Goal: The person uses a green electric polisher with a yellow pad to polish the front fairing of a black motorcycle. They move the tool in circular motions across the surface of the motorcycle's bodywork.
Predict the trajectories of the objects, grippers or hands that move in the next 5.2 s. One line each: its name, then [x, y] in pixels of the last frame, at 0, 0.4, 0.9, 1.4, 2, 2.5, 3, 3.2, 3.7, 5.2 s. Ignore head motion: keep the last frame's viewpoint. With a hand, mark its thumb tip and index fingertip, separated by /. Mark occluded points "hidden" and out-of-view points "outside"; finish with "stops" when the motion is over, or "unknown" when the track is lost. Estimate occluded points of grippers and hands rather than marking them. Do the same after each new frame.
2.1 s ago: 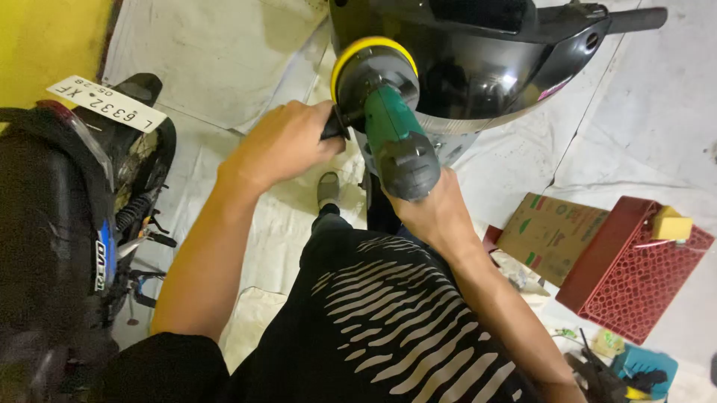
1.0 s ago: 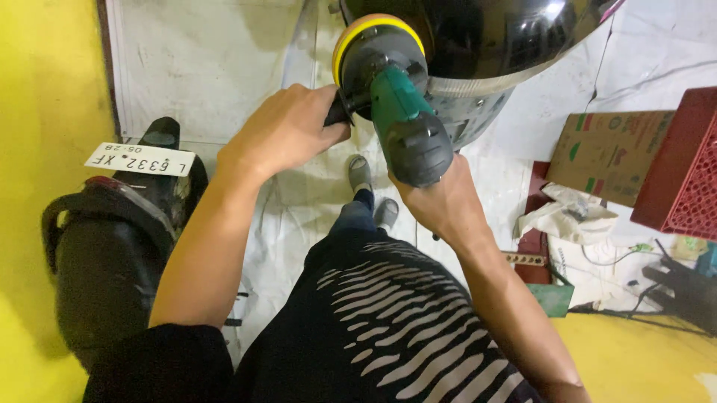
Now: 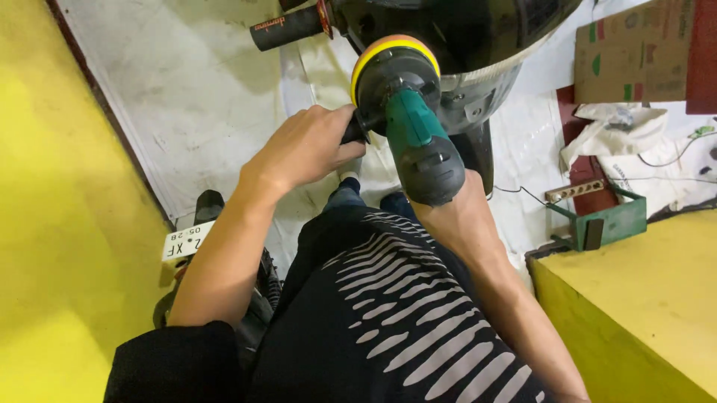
green electric polisher with yellow pad: [410, 118] [416, 100] [425, 81] [437, 113] [445, 108] [446, 111] [435, 77] [442, 116] [423, 74] [426, 88]
left hand: [362, 150]/[346, 131] [366, 135]/[352, 116] [357, 112]/[350, 89] [381, 140]/[364, 123] [394, 129]/[379, 120] [395, 132]/[379, 122] [383, 104]/[366, 93] [392, 134]/[380, 118] [372, 107]/[352, 91] [370, 115]/[350, 111]
right hand: [413, 183]/[421, 200] [412, 177]/[425, 190] [424, 162]/[427, 150] [423, 167]/[434, 178] [427, 154]/[434, 165] [425, 155]/[432, 163] [422, 139]/[429, 144] [425, 168]/[432, 169] [414, 149]/[429, 143] [427, 159]/[430, 163]

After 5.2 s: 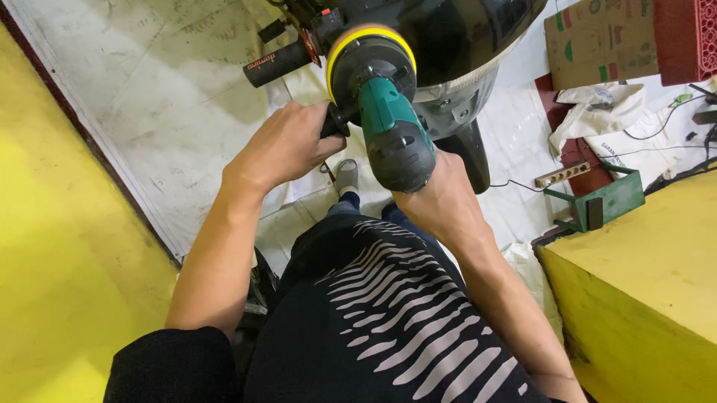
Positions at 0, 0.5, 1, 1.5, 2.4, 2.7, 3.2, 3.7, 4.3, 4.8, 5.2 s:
green electric polisher with yellow pad: [383, 106] [385, 117] [380, 107] [374, 103] [374, 97] [387, 117] [419, 137] [421, 136] [433, 139] [425, 128] [415, 106]
left hand: [339, 141]/[320, 140] [339, 145]/[321, 148] [336, 141]/[317, 143] [330, 136]/[312, 137] [329, 135]/[317, 134] [348, 145]/[338, 144] [374, 162]/[358, 148] [376, 160]/[363, 137] [383, 159]/[370, 137] [373, 153]/[362, 132] [357, 137]/[345, 122]
right hand: [396, 172]/[402, 174] [396, 176]/[398, 179] [393, 173]/[401, 167] [388, 169]/[398, 164] [388, 166]/[399, 162] [403, 186]/[409, 182] [410, 192]/[413, 190] [411, 191]/[415, 186] [414, 193]/[418, 186] [412, 186]/[417, 177] [409, 177]/[417, 170]

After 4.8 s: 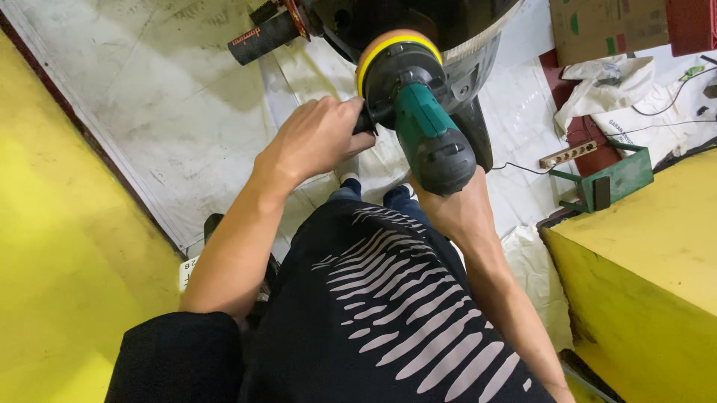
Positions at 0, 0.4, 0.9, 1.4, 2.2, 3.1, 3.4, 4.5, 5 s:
green electric polisher with yellow pad: [419, 111] [408, 88] [416, 104] [438, 117] [421, 112] [468, 141] [468, 144] [428, 104] [385, 76]
left hand: [368, 140]/[355, 118] [350, 123]/[337, 108] [367, 131]/[352, 126] [388, 140]/[366, 131] [373, 139]/[358, 124] [414, 104]/[398, 33] [409, 107]/[392, 52] [368, 135]/[360, 111] [332, 115]/[325, 92]
right hand: [408, 172]/[413, 163] [404, 163]/[412, 155] [408, 171]/[418, 184] [415, 173]/[424, 185] [409, 169]/[418, 179] [432, 183]/[438, 190] [436, 184]/[441, 192] [416, 161]/[423, 163] [399, 148]/[397, 134]

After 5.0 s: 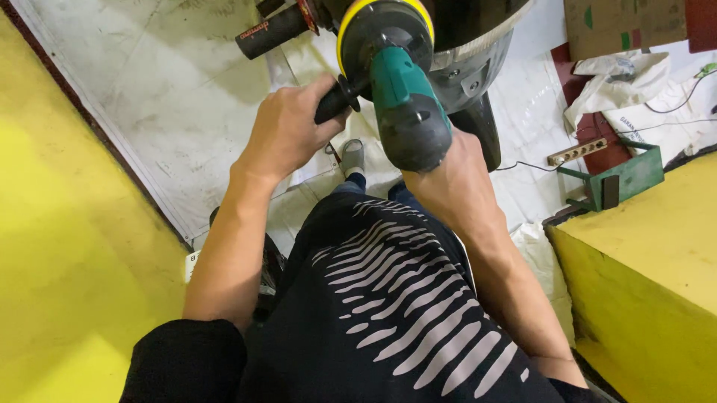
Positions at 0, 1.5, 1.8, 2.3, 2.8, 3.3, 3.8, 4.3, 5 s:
green electric polisher with yellow pad: [397, 78] [434, 121] [421, 97] [380, 71] [459, 113] [439, 89] [462, 98] [455, 81] [419, 46]
left hand: [341, 118]/[335, 94] outside [349, 129]/[337, 112] [333, 118]/[319, 99] [392, 148]/[382, 125] [376, 138]/[365, 112] [392, 138]/[385, 113] [390, 128]/[380, 103] [359, 107]/[345, 83]
right hand: [410, 153]/[408, 138] [441, 174]/[460, 148] [425, 159]/[435, 138] [388, 146]/[400, 148] [437, 173]/[446, 184] [445, 166]/[455, 169] [450, 162]/[464, 160] [457, 159]/[468, 121] [444, 138]/[452, 122]

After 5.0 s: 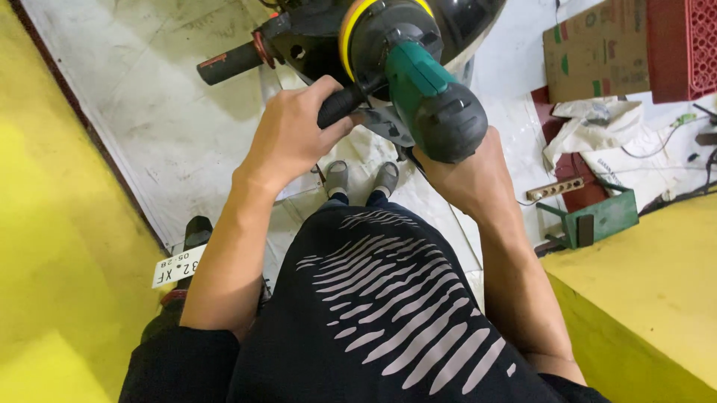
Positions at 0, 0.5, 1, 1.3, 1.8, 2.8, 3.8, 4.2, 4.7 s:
green electric polisher with yellow pad: [413, 72] [453, 97] [433, 81] [414, 65] [460, 116] [449, 119] [423, 135] [428, 137] [429, 145]
left hand: [355, 123]/[342, 101] [388, 137]/[380, 113] [371, 128]/[360, 105] [354, 116]/[343, 91] [398, 151]/[390, 130] [389, 155]/[382, 131] [371, 165]/[363, 148] [376, 165]/[368, 147] [377, 168]/[370, 151]
right hand: [434, 157]/[442, 143] [453, 155]/[457, 142] [430, 131]/[442, 145] [424, 139]/[434, 137] [452, 166]/[458, 175] [438, 171]/[447, 184] [421, 183]/[429, 194] [425, 188]/[429, 198] [425, 188]/[429, 199]

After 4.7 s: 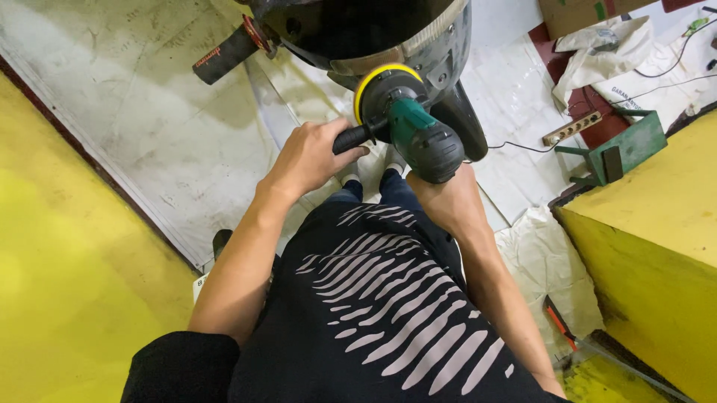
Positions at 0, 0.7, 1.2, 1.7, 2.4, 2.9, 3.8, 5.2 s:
green electric polisher with yellow pad: [409, 121] [417, 111] [412, 107] [395, 109] [370, 114] [364, 110] [379, 112] [399, 107]
left hand: [361, 155]/[350, 138] [365, 147]/[355, 130] [362, 146]/[351, 129] [347, 149]/[335, 135] [327, 154]/[317, 142] [322, 151]/[312, 140] [337, 151]/[326, 136] [353, 144]/[342, 130]
right hand: [410, 167]/[418, 177] [416, 165]/[423, 174] [413, 162]/[420, 172] [396, 161]/[407, 169] [370, 155]/[385, 162] [363, 152]/[379, 157] [382, 162]/[395, 169] [404, 155]/[412, 168]

